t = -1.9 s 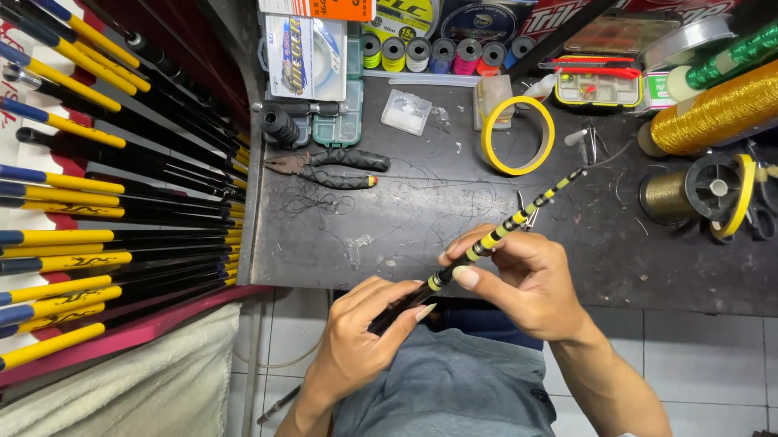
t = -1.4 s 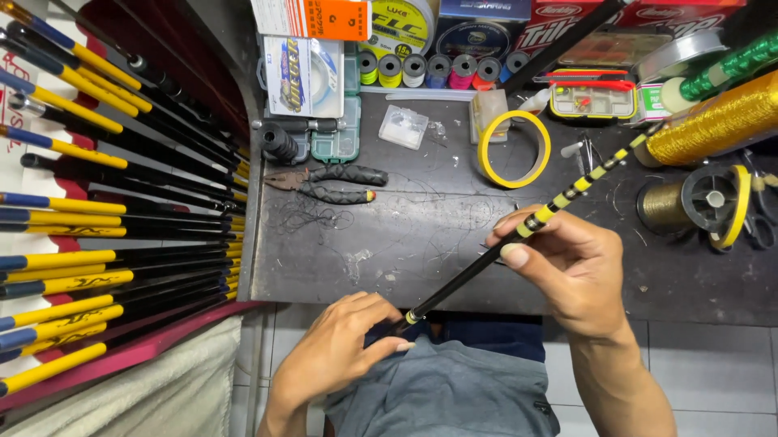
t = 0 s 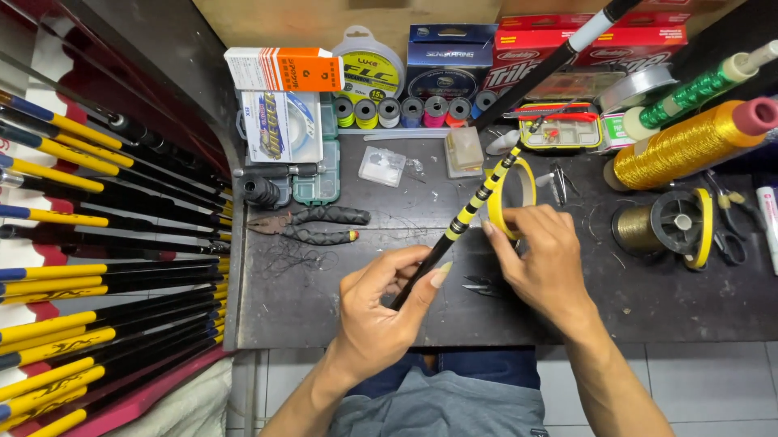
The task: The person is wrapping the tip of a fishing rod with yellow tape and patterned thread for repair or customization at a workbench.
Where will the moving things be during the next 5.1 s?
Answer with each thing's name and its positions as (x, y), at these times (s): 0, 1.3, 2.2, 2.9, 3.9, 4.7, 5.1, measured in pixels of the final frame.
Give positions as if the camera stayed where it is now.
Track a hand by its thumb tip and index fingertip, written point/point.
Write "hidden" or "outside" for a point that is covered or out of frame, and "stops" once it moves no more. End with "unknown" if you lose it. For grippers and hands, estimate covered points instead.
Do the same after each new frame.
black telescopic fishing rod with yellow bands: (445, 244) (463, 257) (466, 280) (472, 286) (482, 288) (476, 285) (476, 284)
yellow tape roll: (512, 198) (518, 287) (551, 252) (541, 256) (526, 267) (521, 263) (520, 265)
left hand: (439, 275)/(428, 256) (454, 277)/(454, 264) (463, 312)/(460, 260) (480, 316)/(451, 300) (479, 306)/(476, 306) (485, 311)/(460, 298) (485, 311)/(462, 298)
right hand: (487, 224)/(501, 226) (536, 328)/(521, 302) (535, 264)/(547, 285) (524, 270)/(557, 308) (534, 302)/(538, 321) (524, 293)/(537, 320) (519, 292)/(548, 329)

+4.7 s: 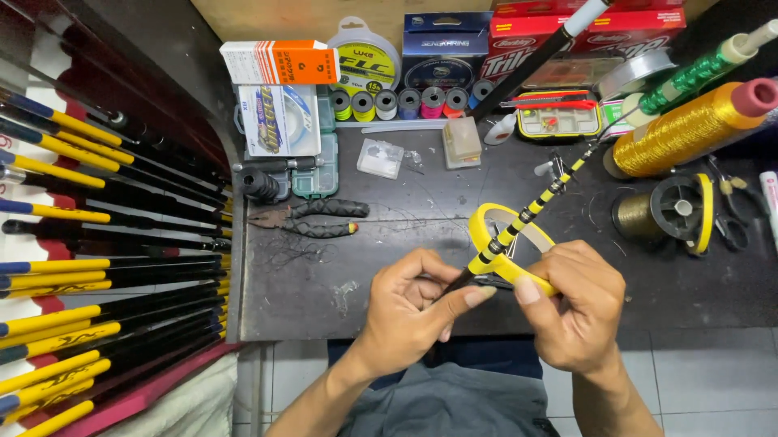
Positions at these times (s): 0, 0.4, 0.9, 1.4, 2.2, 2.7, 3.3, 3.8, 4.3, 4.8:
black telescopic fishing rod with yellow bands: (472, 271) (471, 270) (481, 280) (482, 274) (455, 285) (432, 323) (432, 322) (448, 303) (468, 289) (461, 274)
yellow tape roll: (515, 248) (514, 250) (501, 243) (481, 251) (456, 281) (445, 306) (443, 305) (455, 286) (476, 271) (523, 264)
left hand: (480, 297)/(456, 285) (480, 297)/(458, 284) (470, 289)/(490, 306) (447, 300)/(451, 280) (378, 382)/(377, 369) (416, 356)/(403, 342) (420, 351)/(405, 337) (412, 354)/(395, 352) (428, 380)/(409, 314) (477, 288)/(448, 280)
right hand: (518, 277)/(532, 304) (514, 276)/(543, 313) (507, 272)/(513, 287) (495, 267)/(480, 262) (464, 278)/(472, 287) (449, 314)/(442, 307) (449, 318)/(437, 304) (463, 293)/(456, 286) (489, 277)/(493, 278) (548, 287)/(541, 305)

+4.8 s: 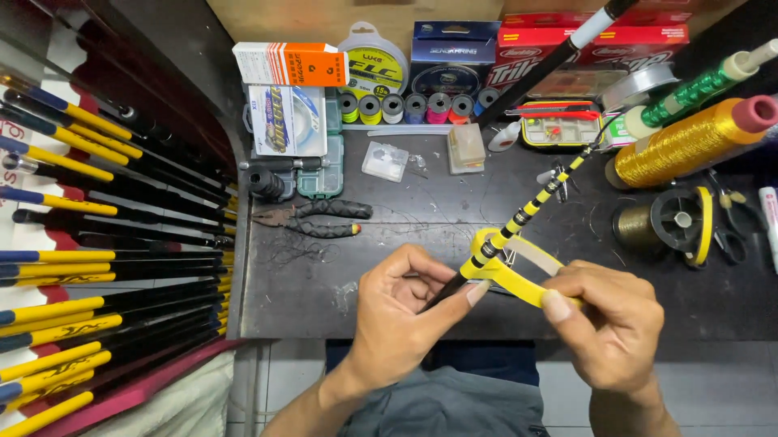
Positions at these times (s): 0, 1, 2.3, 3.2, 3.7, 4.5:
black telescopic fishing rod with yellow bands: (463, 277) (482, 275) (487, 289) (457, 311) (442, 327) (444, 330)
yellow tape roll: (524, 268) (521, 249) (488, 269) (460, 294) (452, 310) (454, 311)
left hand: (478, 290)/(450, 282) (481, 291)/(489, 286) (489, 322)/(486, 295) (413, 366)/(410, 351) (429, 358)/(421, 342) (429, 360)/(428, 341)
right hand: (548, 292)/(540, 309) (513, 271)/(539, 300) (492, 290)/(479, 283) (471, 308)/(448, 287) (459, 323)/(441, 303) (462, 322)/(440, 313)

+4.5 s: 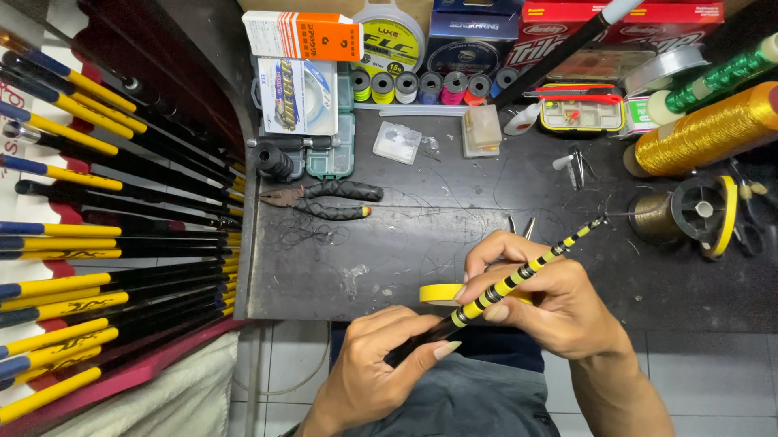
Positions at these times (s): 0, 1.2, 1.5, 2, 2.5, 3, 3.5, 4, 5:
black telescopic fishing rod with yellow bands: (463, 314) (502, 299) (490, 293) (469, 267) (489, 275) (499, 286) (499, 282) (498, 265) (474, 306)
yellow tape roll: (475, 295) (511, 275) (504, 271) (553, 258) (547, 248) (534, 247) (501, 267) (504, 244) (489, 280)
left hand: (447, 344)/(445, 326) (408, 404)/(395, 365) (500, 348)/(479, 293) (482, 286)/(454, 281) (488, 297)/(496, 283) (490, 293)/(504, 316) (491, 300)/(499, 296) (379, 393)/(381, 361) (456, 339)/(445, 320)
right hand: (484, 307)/(460, 297) (531, 291)/(506, 276) (513, 285)/(496, 268) (547, 282)/(575, 314) (534, 267)/(571, 311) (529, 277)/(565, 313) (517, 286)/(489, 262) (513, 265)/(542, 279) (493, 304)/(474, 281)

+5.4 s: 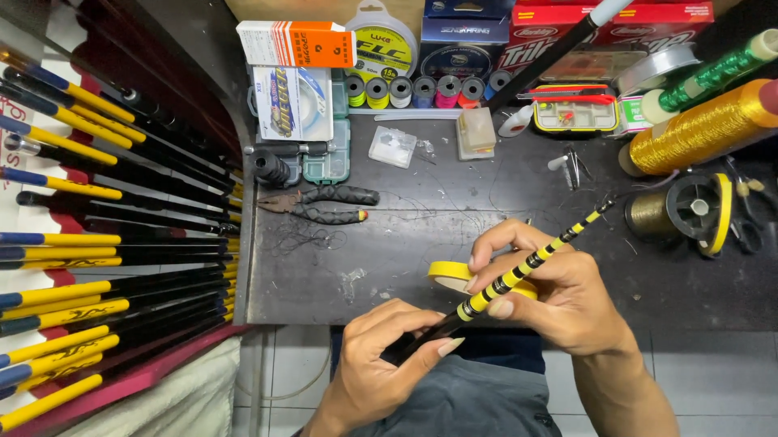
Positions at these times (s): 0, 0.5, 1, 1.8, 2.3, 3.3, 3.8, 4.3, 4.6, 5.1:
black telescopic fishing rod with yellow bands: (469, 308) (469, 310) (468, 311) (467, 303) (451, 287) (416, 286) (444, 290) (452, 287) (458, 288) (425, 271)
yellow tape roll: (483, 280) (482, 282) (481, 283) (494, 277) (494, 286) (470, 294) (488, 292) (493, 282) (494, 279) (466, 259)
black thread snips: hidden hidden hidden hidden hidden (521, 288) (552, 278) (527, 289) (519, 289) (527, 259)
left hand: (451, 341)/(442, 324) (447, 342)/(445, 322) (447, 340)/(446, 324) (480, 329)/(473, 290) (484, 290)/(484, 283) (453, 285)/(451, 278) (478, 292)/(476, 287) (480, 291)/(482, 279) (477, 295)/(487, 282) (457, 270)/(454, 263)
right hand: (489, 305)/(470, 289) (489, 305)/(467, 292) (489, 302)/(466, 294) (485, 294)/(487, 295) (523, 297)/(505, 262) (521, 286)/(526, 281) (580, 262)/(559, 238) (542, 295)/(538, 257) (512, 300)/(554, 288) (512, 269)/(511, 243)

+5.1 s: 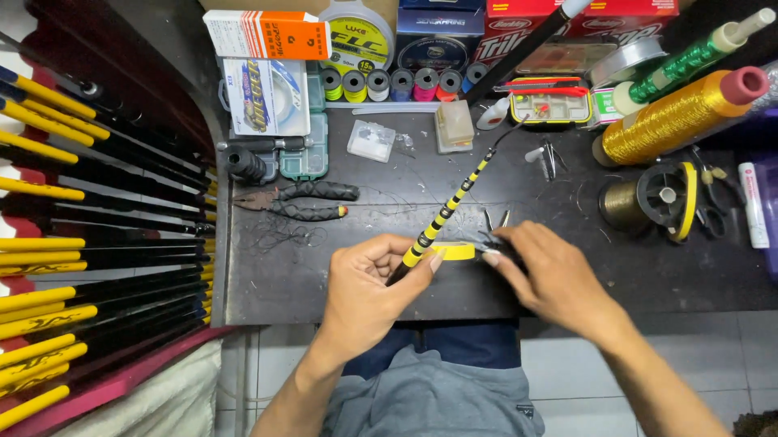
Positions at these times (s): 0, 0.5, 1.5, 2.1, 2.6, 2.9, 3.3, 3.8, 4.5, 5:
black telescopic fishing rod with yellow bands: (406, 265) (427, 269) (432, 246) (461, 262) (482, 254) (441, 288) (445, 292) (456, 294) (465, 298) (462, 289)
yellow tape roll: (446, 251) (469, 261) (476, 150) (470, 153) stops
black thread snips: (506, 249) (492, 250) (453, 252) stops
left hand: (438, 262)/(435, 255) (457, 266)/(453, 265) (433, 261)/(415, 196) (448, 287)/(437, 207) (386, 350)/(391, 349) (421, 327)/(412, 309) (430, 324)/(417, 306) (436, 330)/(432, 310) (448, 327)/(441, 307) (448, 306)/(432, 302)
right hand: (492, 260)/(491, 234) (494, 271)/(470, 245) (467, 202)/(460, 190) (470, 263)/(457, 252) (494, 251)/(480, 240) (456, 283)/(451, 262) (469, 282)/(454, 266) (483, 283)/(459, 274) (484, 290)/(470, 276) (479, 283)/(465, 268)

